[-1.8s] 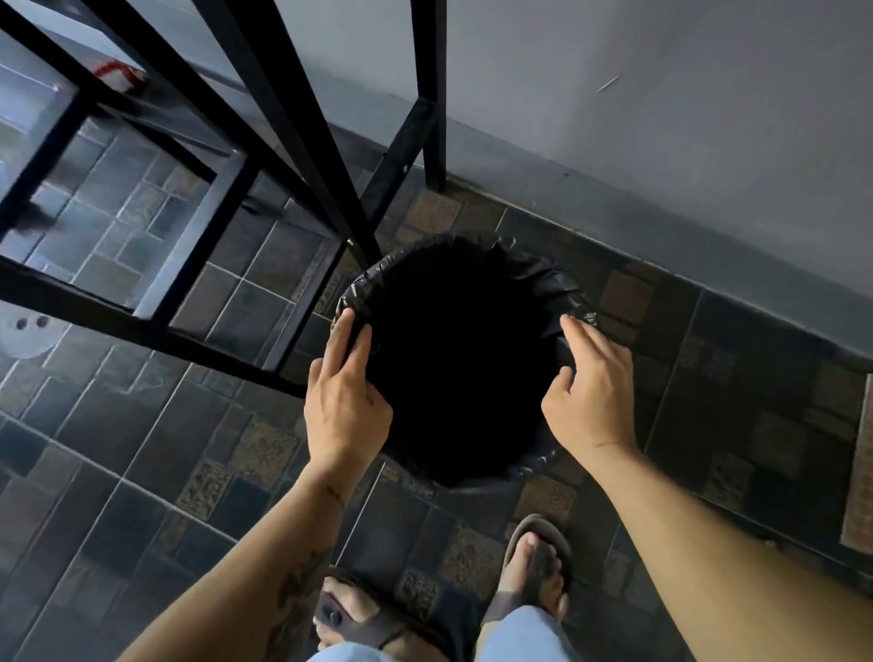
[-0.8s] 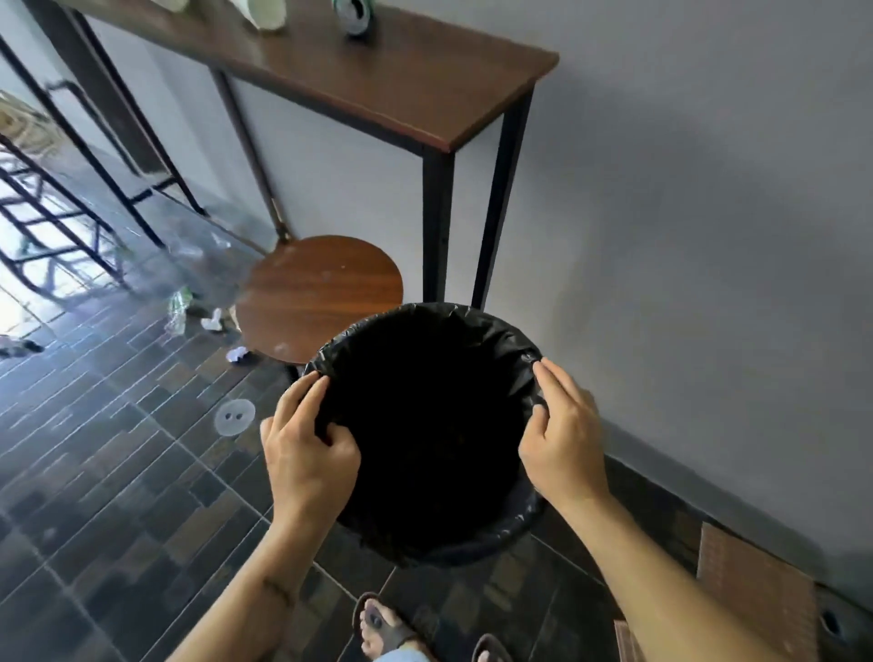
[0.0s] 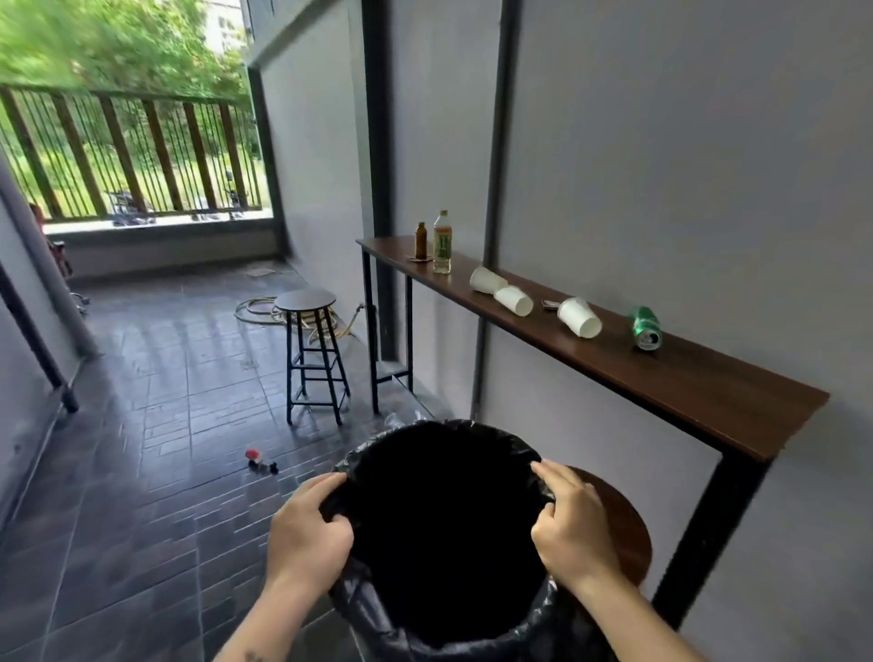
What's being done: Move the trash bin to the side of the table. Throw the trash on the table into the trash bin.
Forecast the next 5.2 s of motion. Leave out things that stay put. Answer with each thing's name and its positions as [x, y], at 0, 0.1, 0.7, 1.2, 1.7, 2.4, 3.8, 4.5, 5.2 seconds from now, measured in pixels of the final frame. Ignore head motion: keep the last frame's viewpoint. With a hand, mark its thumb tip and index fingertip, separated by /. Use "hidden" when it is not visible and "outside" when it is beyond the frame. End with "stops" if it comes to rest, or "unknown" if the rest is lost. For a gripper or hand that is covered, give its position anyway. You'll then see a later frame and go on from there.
black lined trash bin: [445, 539] [410, 522] [436, 421] [469, 393] [479, 386] [509, 399] [514, 391] [503, 382] [455, 371]
green soda can: [645, 328] [645, 328] [645, 328] [645, 328] [645, 328] [645, 328] [645, 328] [645, 322] [461, 361]
left hand: [336, 519]/[349, 470] [304, 496]/[322, 450] [359, 400]/[373, 364] [411, 366]/[426, 344] [427, 357]/[442, 335] [458, 368]/[476, 349] [465, 355]/[481, 339] [453, 349]/[467, 334] [411, 342]/[424, 326]
right hand: [553, 513]/[532, 463] [515, 494]/[498, 448] [518, 409]/[502, 378] [540, 389]/[527, 366] [547, 384]/[541, 365] [576, 329]/[582, 301] [595, 329]/[602, 309] [633, 335]/[634, 317] [462, 363]/[449, 348]

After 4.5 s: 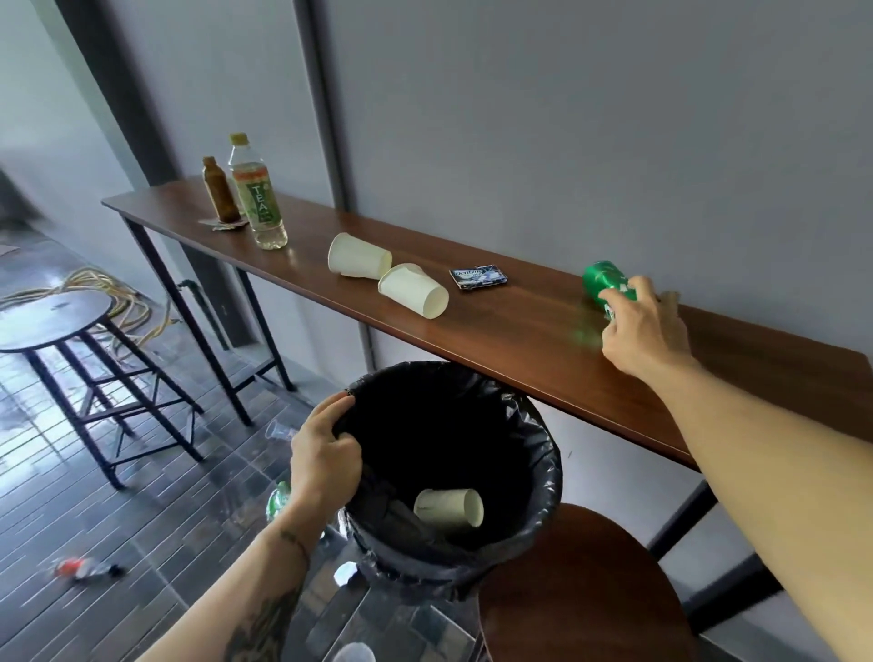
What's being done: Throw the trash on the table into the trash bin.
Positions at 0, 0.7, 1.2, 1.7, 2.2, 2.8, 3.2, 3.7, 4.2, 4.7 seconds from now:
black lined trash bin: [447, 475] [355, 479] [282, 480] [312, 429] [312, 399] [283, 378] [298, 375] [295, 379] [290, 382] [322, 382]
white paper cup: [413, 291] [413, 291] [413, 291] [433, 293] [373, 340] [391, 460] stops
white paper cup: [359, 257] [359, 257] [359, 257] [359, 257] [359, 257] [359, 257] [374, 261] [327, 307] [350, 436] [350, 436]
green soda can: [612, 289] [379, 415] [395, 426] stops
left hand: [340, 445]/[355, 396] [249, 453]/[266, 400] [177, 447]/[200, 393] [224, 399]/[243, 354] [242, 373]/[259, 335] [217, 356]/[238, 317] [226, 354]/[245, 317] [226, 354]/[243, 317] [220, 359]/[239, 318] [251, 364]/[266, 318]
right hand: [616, 326]/[609, 294] [363, 466]/[329, 438] [332, 396]/[326, 346] [406, 313]/[406, 272] [320, 342]/[307, 301] [322, 298]/[323, 260] [367, 270]/[368, 234] [282, 309]/[292, 270] [289, 341]/[296, 302] [451, 285]/[471, 257]

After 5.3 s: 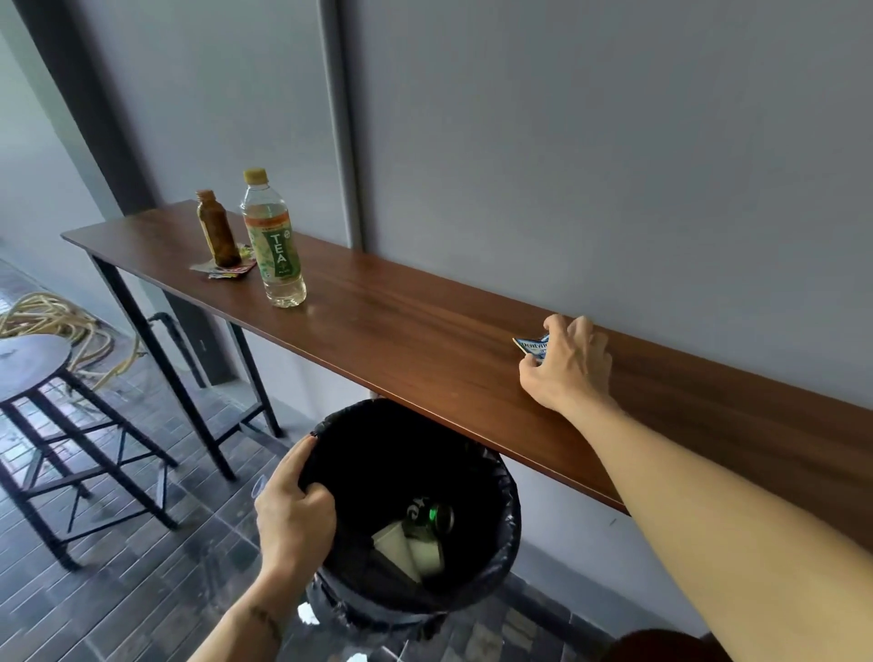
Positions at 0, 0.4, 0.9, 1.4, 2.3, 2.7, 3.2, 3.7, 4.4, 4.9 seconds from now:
black lined trash bin: [412, 512] [382, 506] [278, 463] [211, 428] [217, 396] [204, 406] [163, 403] [151, 382] [145, 365] [131, 371]
small blue packet: [537, 348] [343, 421] hidden hidden hidden hidden hidden hidden hidden hidden
yellow-capped tea bottle: [274, 240] [274, 240] [274, 240] [303, 247] [244, 409] [225, 422] stops
small brown glass bottle: [217, 229] [217, 229] [217, 229] [217, 229] [217, 229] [217, 229] [214, 228] [120, 263] hidden hidden
colorful snack wrapper: [226, 265] [226, 265] [226, 265] [226, 265] [226, 265] [226, 265] [226, 265] [226, 265] [233, 250] [145, 259]
left hand: [317, 501]/[323, 432] [284, 496]/[288, 432] [152, 459]/[156, 403] [96, 413]/[109, 359] [98, 387]/[100, 341] [105, 398]/[89, 350] [63, 395]/[58, 350] [52, 361]/[64, 326] [47, 348]/[52, 311] [39, 352]/[47, 315]
right hand: [532, 359]/[550, 337] [342, 455]/[345, 403] [220, 428]/[225, 391] [250, 278]/[301, 250] [181, 403]/[198, 389] [167, 331]/[187, 317] [197, 233]/[246, 218] [101, 268]/[123, 268] [165, 256]/[166, 252] [125, 266]/[134, 269]

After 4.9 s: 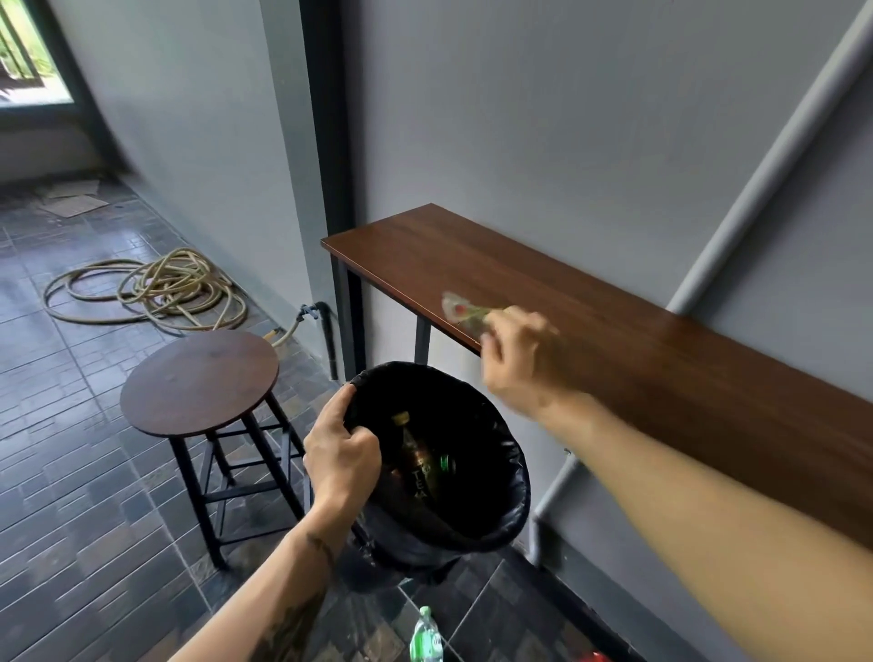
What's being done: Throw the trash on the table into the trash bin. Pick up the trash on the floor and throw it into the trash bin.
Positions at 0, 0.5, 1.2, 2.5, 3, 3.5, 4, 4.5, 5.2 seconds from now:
black lined trash bin: [434, 464] [430, 473] [447, 587] outside [347, 636] [340, 636] stops
colorful snack wrapper: [468, 313] [434, 496] [352, 645] stops
green-label plastic bottle: [426, 639] [426, 639] [426, 639] [426, 639] [426, 639] [426, 639] outside outside outside
left hand: [359, 440]/[360, 381] [349, 449]/[350, 380] [329, 578]/[325, 494] outside outside/[288, 633] outside outside outside outside
right hand: [490, 341]/[489, 341] [451, 471]/[439, 450] [557, 539]/[544, 507] outside [404, 614]/[400, 578] [413, 655]/[409, 620] outside/[415, 656] outside outside

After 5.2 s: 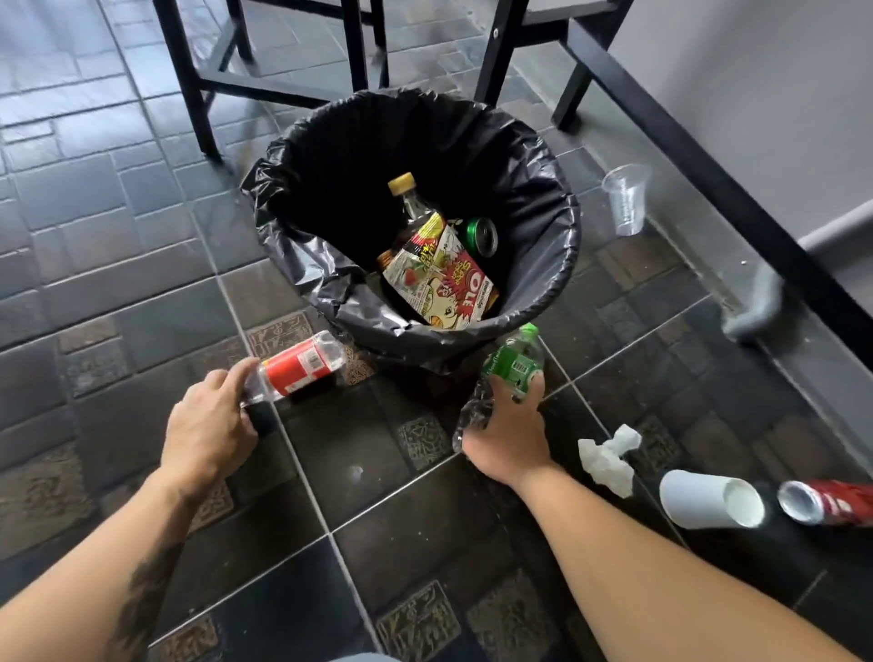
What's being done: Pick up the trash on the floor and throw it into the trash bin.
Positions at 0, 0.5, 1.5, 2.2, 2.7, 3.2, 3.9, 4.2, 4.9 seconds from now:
red-label plastic bottle: [295, 369] [321, 427] [391, 123] [430, 220] hidden hidden hidden hidden hidden
green-label plastic bottle: [499, 386] [515, 396] [480, 173] [452, 219] stops
crumpled white tissue: [608, 460] [608, 460] [608, 460] [608, 460] [636, 464] [705, 562] [669, 568] [677, 432] [429, 128]
crumpled white paper ball: [683, 628] [683, 628] [683, 628] [683, 628] [683, 628] [683, 628] hidden hidden [427, 211]
white paper cup: [711, 500] [711, 500] [711, 500] [711, 500] [713, 503] [759, 544] [746, 549] [724, 454] [562, 211]
left hand: [236, 425]/[249, 367] [311, 457]/[327, 397] [401, 166]/[352, 121] [679, 265]/[719, 245] [632, 503]/[656, 447] [695, 555]/[704, 550] [663, 557]/[681, 545] [685, 439]/[686, 425] [447, 165]/[446, 134]
right hand: [467, 425]/[484, 378] [479, 445]/[520, 390] [477, 251]/[527, 148] [665, 409]/[665, 398] [738, 524]/[729, 458] [772, 566]/[793, 520] [758, 571]/[773, 522] [733, 472]/[757, 430] [587, 202]/[609, 169]

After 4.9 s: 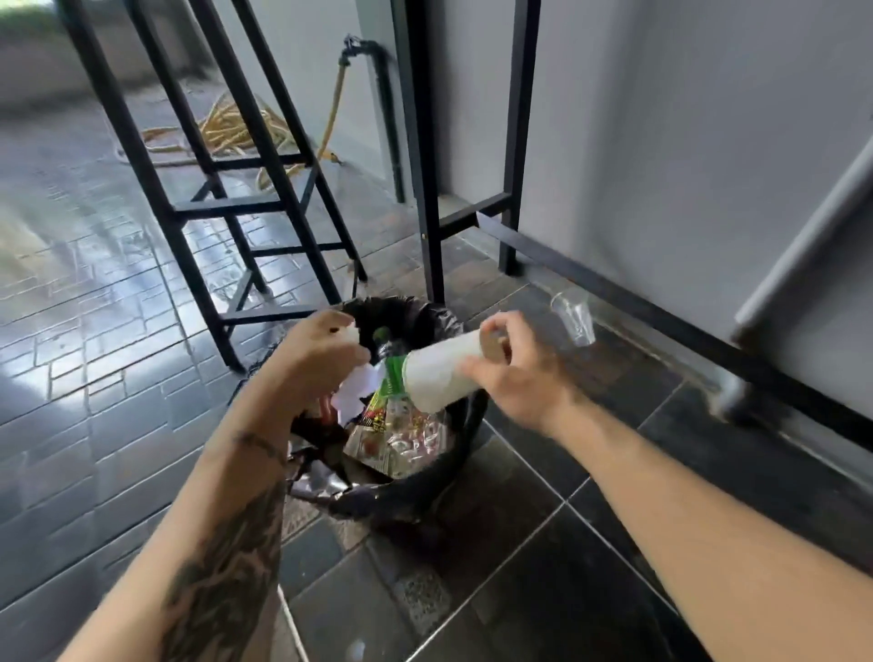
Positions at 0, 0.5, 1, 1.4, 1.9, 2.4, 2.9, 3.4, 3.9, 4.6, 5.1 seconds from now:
crumpled white tissue: [346, 336] [353, 402] stops
white paper cup: [452, 369] [434, 417] stops
red Coca-Cola can: outside outside outside outside outside [824, 539] [766, 492] [614, 390] [628, 401] [647, 424] [745, 457]
clear plastic cup: [508, 333] [508, 333] [508, 333] [508, 333] [508, 333] [508, 333] [508, 333] [508, 333] [525, 336] [557, 407] [608, 442]
clear plastic cup: [573, 317] [573, 317] [573, 317] [573, 317] [573, 317] [573, 317] [573, 317] [573, 317] [573, 317] [606, 358] [658, 324]
left hand: [363, 357]/[363, 334] [379, 353]/[386, 326] [495, 291]/[513, 269] [643, 437]/[632, 407] [659, 474]/[634, 431] [594, 454]/[566, 412] [545, 389]/[517, 373] [511, 321]/[499, 309] [533, 316]/[530, 302] [571, 352]/[567, 354] [592, 325]/[589, 340]
right hand: [460, 361]/[478, 331] [451, 412]/[445, 382] [587, 413]/[580, 370] [812, 559]/[820, 507] outside [830, 579]/[844, 531] [760, 502]/[792, 473] [618, 387]/[630, 364] [627, 377]/[636, 362] [650, 418]/[662, 393] [764, 461]/[788, 413]

